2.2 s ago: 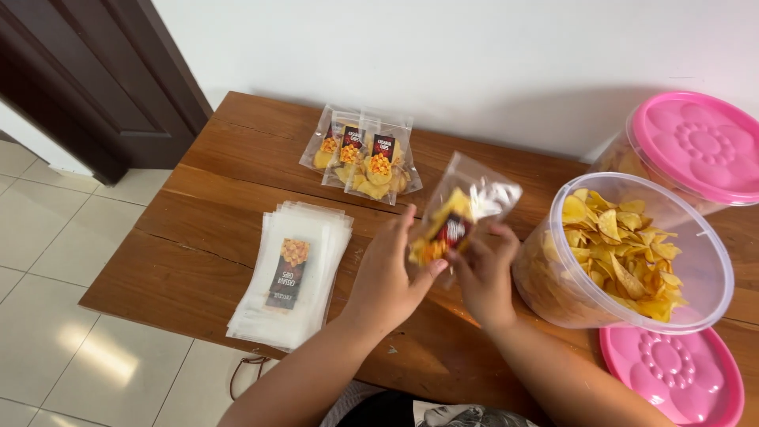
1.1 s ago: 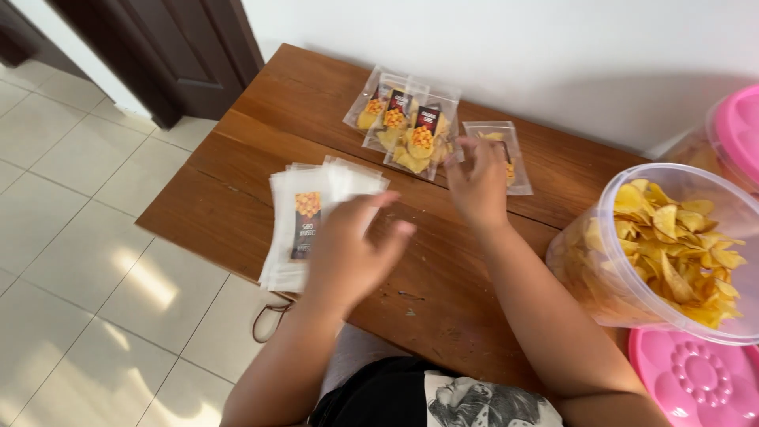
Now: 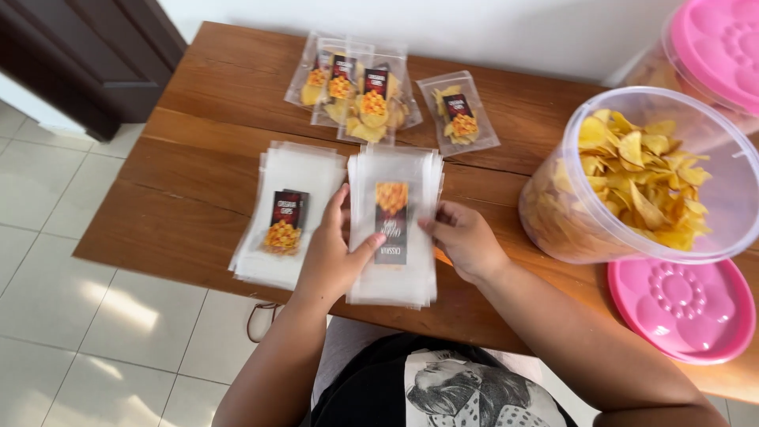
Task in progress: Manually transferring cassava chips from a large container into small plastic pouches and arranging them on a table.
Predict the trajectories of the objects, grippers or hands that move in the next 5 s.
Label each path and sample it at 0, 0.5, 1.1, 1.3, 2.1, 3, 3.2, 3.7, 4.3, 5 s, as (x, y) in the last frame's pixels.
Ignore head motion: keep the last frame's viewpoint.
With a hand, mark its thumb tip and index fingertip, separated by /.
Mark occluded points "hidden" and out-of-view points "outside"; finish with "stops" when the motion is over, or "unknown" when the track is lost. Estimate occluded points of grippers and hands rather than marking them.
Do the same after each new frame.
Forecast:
stack of empty plastic pouches: (393, 225) (420, 298) (398, 245) (398, 249) (398, 218) stops
clear unlabelled zip pouch: hidden hidden hidden hidden (398, 245) (442, 225) (470, 240) (548, 235) (525, 204) (522, 200)
left hand: (379, 236)/(341, 187) (400, 275)/(423, 265) (404, 285)/(397, 283) (431, 334)/(401, 314) (416, 324)/(396, 303) (402, 294)/(384, 264) (446, 293)/(390, 194) (584, 273)/(557, 165) (585, 286)/(549, 242) (544, 264)/(538, 230)
right hand: (414, 221)/(414, 211) (435, 273)/(441, 216) (424, 271)/(442, 282) (419, 278)/(450, 281) (419, 282)/(448, 292) (475, 276)/(462, 270) (508, 291)/(528, 303) (570, 267)/(564, 231) (538, 257)/(554, 212) (536, 279)/(554, 208)

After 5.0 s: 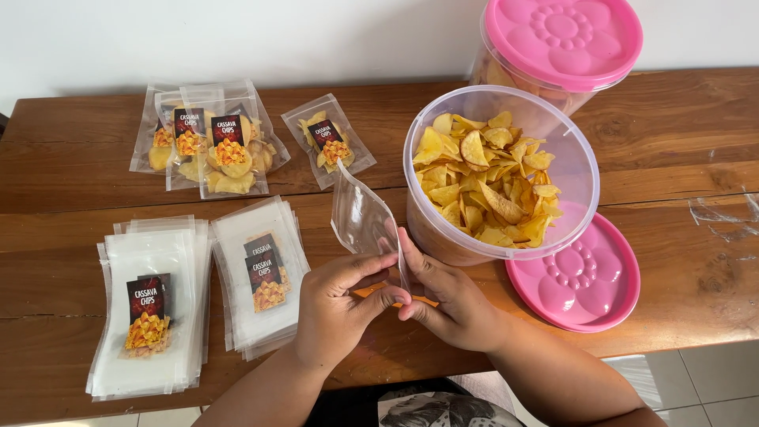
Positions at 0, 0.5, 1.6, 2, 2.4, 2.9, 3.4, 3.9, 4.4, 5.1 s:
clear unlabelled zip pouch: (370, 231) (350, 259) (377, 299) (398, 296) (407, 335) (418, 318) (419, 325) (453, 307) (437, 293) (422, 290)
left hand: (406, 293)/(396, 257) (393, 283)/(386, 292) (447, 333)/(431, 266) (443, 313)/(412, 252) (429, 384)/(440, 275) (392, 359)/(413, 269) (375, 351)/(412, 293) (491, 361)/(484, 276) (457, 367)/(447, 260) (439, 353)/(451, 260)
right hand: (402, 312)/(403, 232) (408, 293)/(391, 254) (420, 317)/(433, 325) (436, 294)/(457, 273) (409, 388)/(387, 339) (425, 358)/(407, 334) (469, 343)/(465, 348) (521, 332)/(473, 333) (430, 183)/(431, 152) (498, 163)/(488, 136)

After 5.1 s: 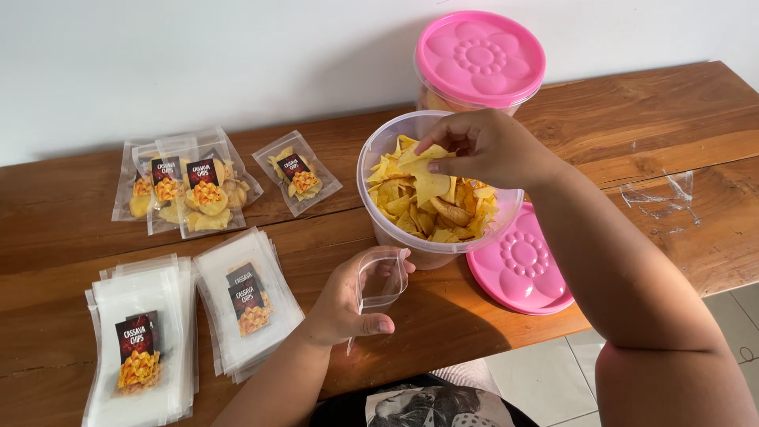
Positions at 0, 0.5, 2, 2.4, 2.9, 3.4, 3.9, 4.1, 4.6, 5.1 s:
clear unlabelled zip pouch: (379, 285) (376, 300) (374, 304) (372, 293) (388, 307) (390, 305) (387, 309) (389, 315) (378, 321) (392, 302)
left hand: (397, 334)/(404, 257) (379, 340)/(414, 266) (365, 353)/(392, 307) (382, 332)/(395, 262) (384, 344)/(421, 271) (382, 327)/(421, 273) (380, 337)/(425, 273) (385, 347)/(425, 290) (341, 342)/(416, 292) (379, 344)/(427, 284)
right hand: (430, 170)/(419, 150) (395, 259)/(388, 229) (380, 300)/(391, 294) (436, 202)/(434, 172) (446, 193)/(437, 169) (448, 180)/(448, 149) (432, 217)/(423, 173) (406, 287)/(382, 267) (437, 232)/(404, 222) (464, 211)/(451, 189)

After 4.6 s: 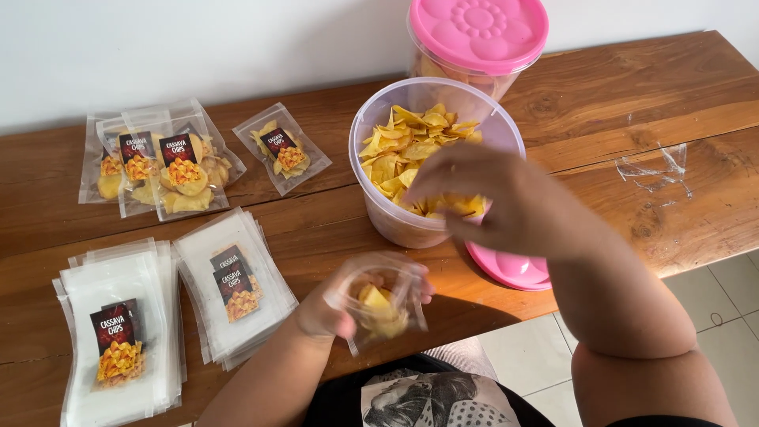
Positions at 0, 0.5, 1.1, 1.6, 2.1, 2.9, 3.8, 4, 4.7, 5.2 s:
clear unlabelled zip pouch: (382, 306) (394, 284) (392, 285) (391, 289) (386, 289) (381, 288) (383, 289) (382, 290) (367, 297) (362, 313)
left hand: (343, 330)/(420, 274) (383, 330)/(430, 264) (379, 332)/(429, 265) (377, 330)/(430, 265) (380, 319)/(426, 264) (370, 328)/(416, 258) (373, 340)/(423, 257) (372, 336)/(422, 258) (366, 311)/(404, 247) (356, 299)/(399, 250)
right hand: (442, 210)/(408, 199) (464, 187)/(451, 164) (432, 181)/(428, 174) (424, 181)/(425, 166) (416, 210)/(425, 199) (421, 194)/(402, 192) (407, 196)/(405, 182) (416, 170)/(416, 157) (386, 284)/(370, 279) (377, 350)/(374, 299)

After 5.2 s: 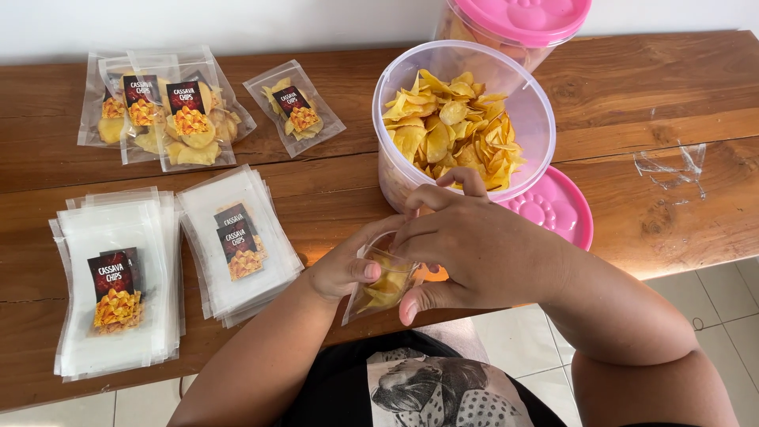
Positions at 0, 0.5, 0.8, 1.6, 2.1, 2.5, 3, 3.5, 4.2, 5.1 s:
clear unlabelled zip pouch: (382, 282) (384, 281) (382, 302) (400, 275) (401, 280) (342, 276) (204, 220) (255, 110) (252, 98) (264, 104)
left hand: (376, 268)/(421, 222) (381, 274)/(432, 232) (362, 265)/(395, 263) (418, 248)/(412, 252) (397, 249)/(397, 250) (300, 235)/(315, 247) (229, 240)/(218, 204) (218, 177)/(190, 135) (251, 154)/(242, 126) (238, 277)/(220, 265)
right hand: (403, 319)/(396, 269) (402, 303)/(387, 264) (380, 256)/(391, 263) (412, 247)/(416, 254) (420, 264)/(461, 268) (391, 286)/(395, 246) (259, 272)/(246, 231) (271, 141)/(283, 117) (274, 137)/(284, 122) (305, 237)/(319, 230)

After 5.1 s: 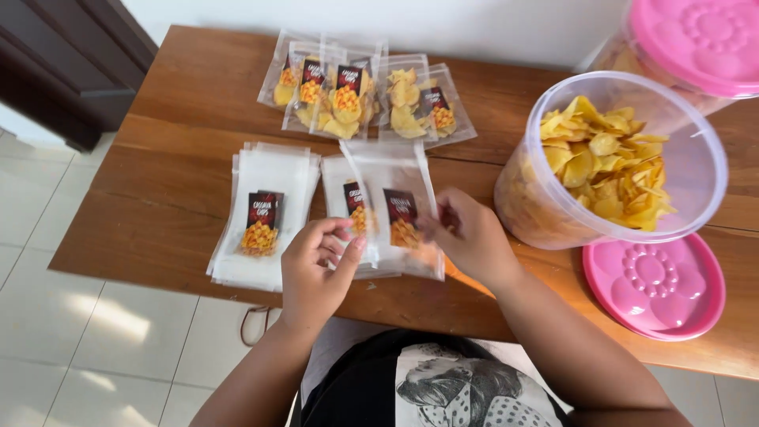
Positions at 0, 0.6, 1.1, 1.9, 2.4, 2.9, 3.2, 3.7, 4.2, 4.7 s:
clear unlabelled zip pouch: (394, 209) (503, 267) (369, 249) (479, 230) (509, 237) (509, 234) (511, 238) (513, 241) (510, 246) (504, 221)
empty labelled zip pouch: (401, 217) (499, 272) (442, 210) (367, 204) stops
left hand: (364, 240)/(351, 225) (507, 267)/(520, 276) (352, 288)/(362, 293) (525, 279)/(510, 289) (549, 277)/(522, 296) (544, 274)/(510, 297) (539, 275)/(508, 300) (539, 277)/(510, 304) (531, 282)/(504, 304) (552, 293)/(500, 287)
right hand: (422, 223)/(435, 220) (525, 361)/(520, 291) (474, 198)/(469, 200) (513, 310)/(514, 255) (525, 299)/(517, 276) (522, 293)/(505, 272) (534, 288)/(508, 268) (525, 292)/(517, 271) (520, 293)/(511, 276) (513, 291)/(510, 293)

